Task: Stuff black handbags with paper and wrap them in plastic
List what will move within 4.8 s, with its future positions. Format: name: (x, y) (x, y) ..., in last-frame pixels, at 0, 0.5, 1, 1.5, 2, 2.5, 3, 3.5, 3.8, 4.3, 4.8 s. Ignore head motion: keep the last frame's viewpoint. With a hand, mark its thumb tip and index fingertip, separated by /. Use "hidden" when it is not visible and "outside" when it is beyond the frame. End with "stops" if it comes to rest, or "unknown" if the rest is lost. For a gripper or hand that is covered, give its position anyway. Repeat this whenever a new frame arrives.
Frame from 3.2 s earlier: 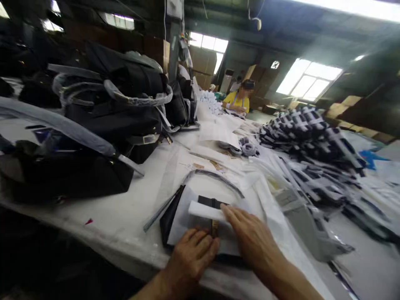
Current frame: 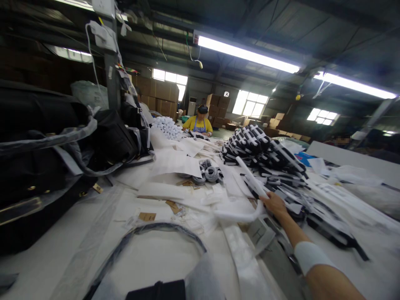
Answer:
black handbag with white padding: (156, 287) (156, 287) outside outside outside outside (157, 279) (148, 296) outside outside outside
white foam insert strip: (253, 182) hidden outside hidden hidden hidden hidden hidden hidden hidden hidden

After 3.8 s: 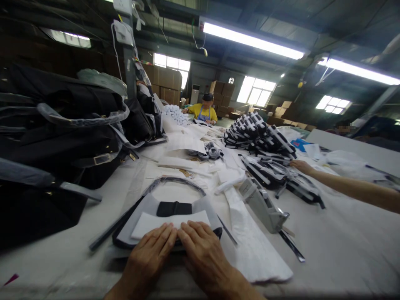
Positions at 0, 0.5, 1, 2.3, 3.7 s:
black handbag with white padding: (172, 218) (171, 221) (170, 220) (170, 208) (172, 216)
white foam insert strip: hidden hidden hidden (185, 211) (170, 214)
translucent wrapping strip: (239, 223) (241, 223) (241, 221) (228, 248) (216, 241)
left hand: (164, 246)/(178, 234) (165, 241)/(178, 230) (165, 241)/(178, 231) (158, 222)/(163, 206) (147, 223)/(148, 206)
right hand: (184, 245)/(177, 232) (246, 240)/(244, 243) (247, 236)/(244, 242) (232, 235)/(228, 237) (195, 190)/(191, 190)

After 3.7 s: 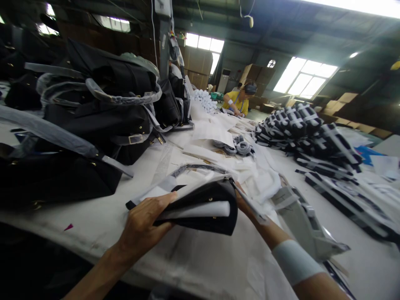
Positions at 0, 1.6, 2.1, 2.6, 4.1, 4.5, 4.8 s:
black handbag with white padding: (194, 205) (200, 222) (200, 216) (200, 217) (192, 217) stops
translucent wrapping strip: (241, 246) outside (221, 284) (223, 284) (222, 208) (217, 229) (217, 243)
left hand: (174, 212)/(177, 196) (190, 247)/(202, 236) (196, 248)/(207, 236) (197, 249)/(207, 237) (206, 267)/(208, 250) (207, 261)/(208, 247) (204, 257)/(217, 234)
right hand: (221, 185)/(216, 184) outside (208, 193)/(213, 182) (211, 185)/(214, 185) (218, 202)/(219, 213) (230, 251)/(212, 229) (225, 261)/(209, 237)

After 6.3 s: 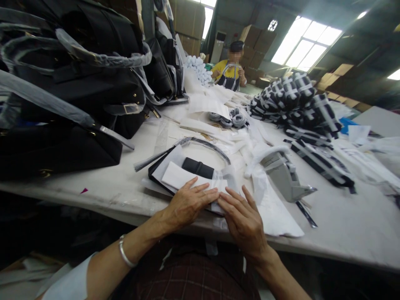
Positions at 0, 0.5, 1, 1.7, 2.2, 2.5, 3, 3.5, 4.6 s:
translucent wrapping strip: (220, 193) (219, 198) (219, 198) (220, 200) (218, 239) (214, 243) (216, 249) (226, 200) (221, 189)
left hand: (209, 203)/(220, 196) (210, 203)/(221, 197) (212, 206)/(218, 195) (213, 205)/(216, 201) (212, 205)/(216, 200) (213, 204)/(216, 201) (214, 205)/(216, 204) (217, 211)/(218, 201) (219, 200)/(223, 193)
right hand: (227, 210)/(219, 203) (224, 217)/(216, 213) (220, 209)/(220, 214) (234, 239)/(222, 229) (229, 237)/(215, 226) (224, 237)/(210, 231) (220, 237)/(210, 230) (220, 194)/(218, 201) (215, 179)/(221, 181)

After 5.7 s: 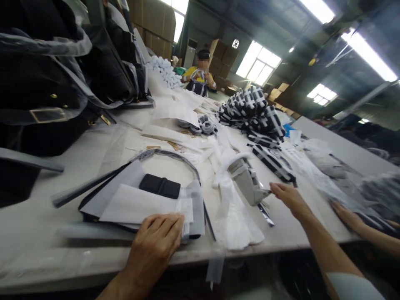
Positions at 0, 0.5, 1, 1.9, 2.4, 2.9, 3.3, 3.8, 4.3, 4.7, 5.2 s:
translucent wrapping strip: (185, 212) (187, 212) (187, 212) (184, 212) (181, 212) (182, 209) (184, 207) (184, 212) (184, 213) (183, 212) (194, 206)
piece of clear tape: (267, 190) (260, 183) (276, 197) (217, 198) (183, 204) (183, 197) (185, 185) (183, 201) (182, 202) hidden hidden
left hand: (178, 227)/(187, 219) (179, 227)/(189, 219) (179, 227)/(189, 219) (180, 227)/(186, 218) (179, 228)/(184, 218) (177, 225)/(184, 218) (177, 226)/(185, 217) (177, 232)/(184, 220) (178, 231)/(183, 220) (179, 227)/(184, 218) (145, 213)/(156, 209)
right hand: (270, 184)/(270, 189) (260, 179)/(261, 185) (280, 198)/(279, 200) (216, 197)/(221, 200) (183, 203)/(185, 195) (180, 194)/(181, 180) (184, 175)/(186, 176) (181, 201)/(188, 193) (178, 206)/(185, 201) (179, 190)/(178, 174) (177, 234)/(157, 219)

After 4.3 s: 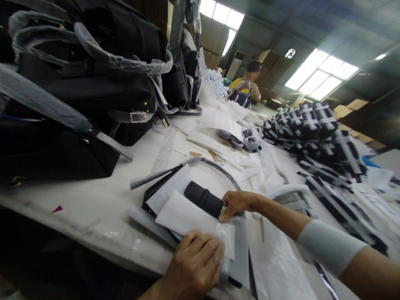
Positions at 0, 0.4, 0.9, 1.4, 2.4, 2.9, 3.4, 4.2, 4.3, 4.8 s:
black handbag with white padding: (196, 215) (196, 215) (198, 219) (206, 219) (202, 224) (205, 218) (211, 217) (211, 212) (199, 205) hidden
translucent wrapping strip: (226, 237) (225, 235) (238, 233) stops
left hand: (220, 257)/(226, 246) (223, 253)/(228, 244) (196, 225)/(205, 225) (187, 246)/(191, 221) (167, 255)/(184, 238) (165, 260)/(181, 243) (166, 241)/(186, 230) (159, 229)/(182, 222) (152, 224)/(175, 219) unknown
right hand: (220, 226)/(223, 221) (225, 209)/(223, 189) (217, 259)/(205, 235) (211, 254)/(208, 227) (189, 251)/(189, 228) (189, 245)/(187, 228) (185, 235)/(185, 214) (239, 256)/(231, 242) (282, 247)/(273, 240) (279, 225)/(277, 229)

